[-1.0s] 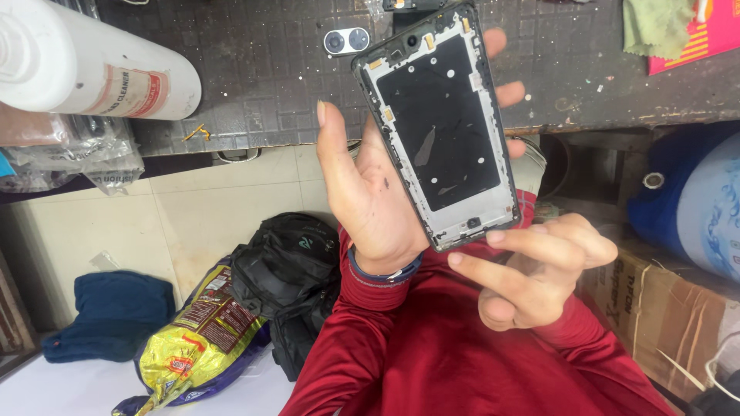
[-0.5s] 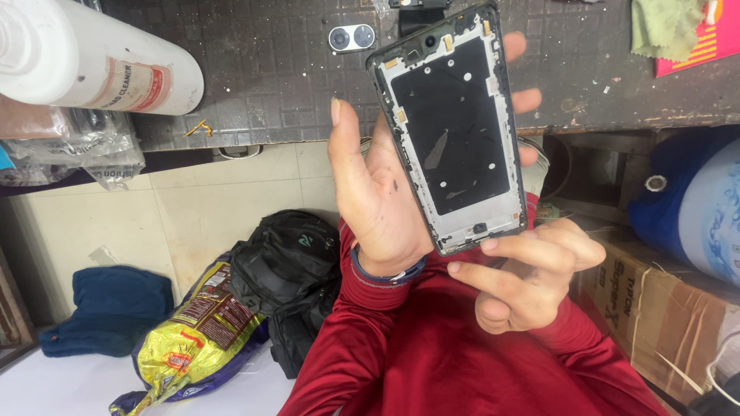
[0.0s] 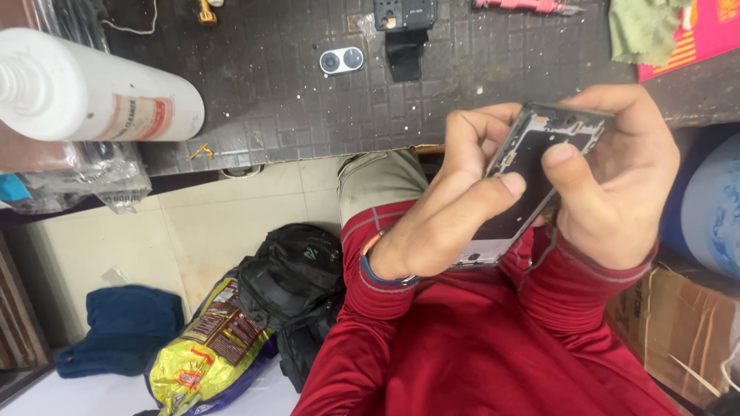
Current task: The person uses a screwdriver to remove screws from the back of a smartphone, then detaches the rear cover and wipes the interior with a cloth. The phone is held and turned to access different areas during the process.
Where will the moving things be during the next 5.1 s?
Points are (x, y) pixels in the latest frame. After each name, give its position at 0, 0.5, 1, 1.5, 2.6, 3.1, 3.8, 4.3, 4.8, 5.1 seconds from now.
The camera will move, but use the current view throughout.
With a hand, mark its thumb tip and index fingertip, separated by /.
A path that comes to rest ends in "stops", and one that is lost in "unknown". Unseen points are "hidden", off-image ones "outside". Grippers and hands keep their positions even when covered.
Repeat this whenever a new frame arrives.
opened smartphone: (526, 185) (527, 108) (424, 73) (370, 94) (385, 55) (459, 46) (476, 45) (473, 55) stops
green cloth: (643, 30) (643, 30) (643, 30) (643, 30) (498, 40) (544, 11) stops
pink screwdriver: (526, 5) (526, 5) (526, 5) (526, 5) (526, 5) (542, 2) outside outside stops
left hand: (507, 177)/(505, 138) (381, 114)/(455, 90) (384, 66)/(400, 50) (349, 66)/(370, 74) (366, 53)/(356, 25) (461, 46)/(429, 20) (484, 36)/(452, 8) (477, 42)/(446, 15) (477, 40)/(450, 14) (474, 42)/(444, 7)
right hand: (562, 150)/(581, 118) (609, 96)/(636, 68) (616, 54)/(601, 2) (527, 42)/(539, 28) (502, 80)/(517, 56) (569, 37)/(578, 22) (686, 7)/outside outside outside outside

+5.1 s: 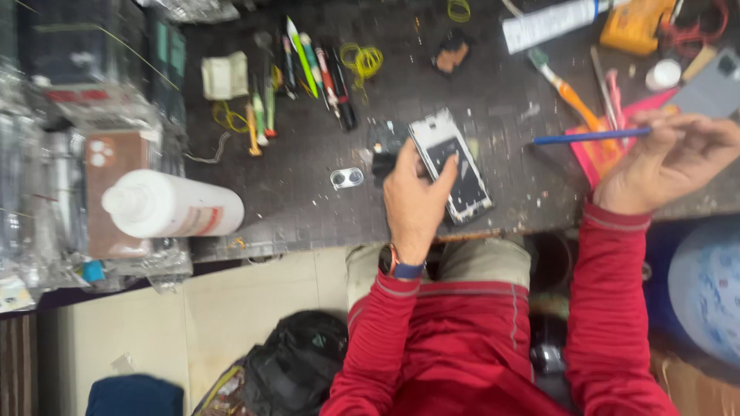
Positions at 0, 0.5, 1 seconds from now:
blue utility knife: (591, 136) (586, 174) (571, 164)
left hand: (452, 159)/(428, 135) (434, 151)/(405, 123) (411, 155)/(402, 129)
right hand: (664, 124)/(699, 123) (611, 130)/(631, 127) (564, 137)/(591, 116)

